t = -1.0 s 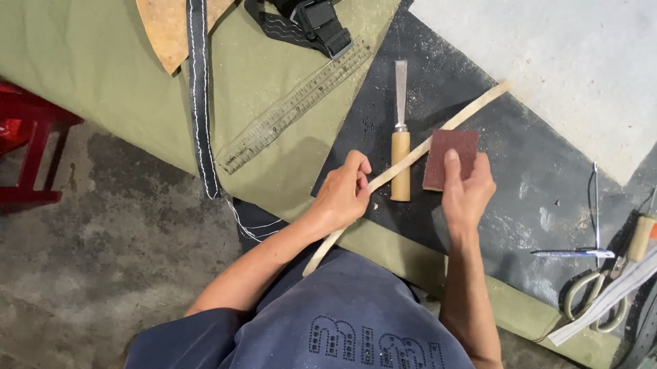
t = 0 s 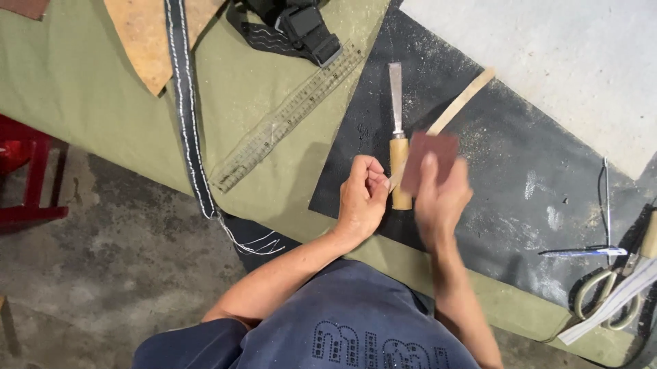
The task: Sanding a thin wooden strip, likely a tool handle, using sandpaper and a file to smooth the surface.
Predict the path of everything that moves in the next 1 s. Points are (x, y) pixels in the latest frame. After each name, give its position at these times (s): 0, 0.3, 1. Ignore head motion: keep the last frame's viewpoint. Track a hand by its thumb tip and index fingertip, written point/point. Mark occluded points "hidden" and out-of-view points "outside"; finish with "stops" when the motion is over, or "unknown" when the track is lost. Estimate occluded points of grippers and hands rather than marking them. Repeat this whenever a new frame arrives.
thin curved wooden strip: (434, 130) (449, 116) (449, 123)
reddish-brown sandpaper block: (429, 163) (433, 148) (433, 154)
right hand: (434, 154)/(438, 173) (440, 146)/(441, 162) (435, 151)/(449, 162)

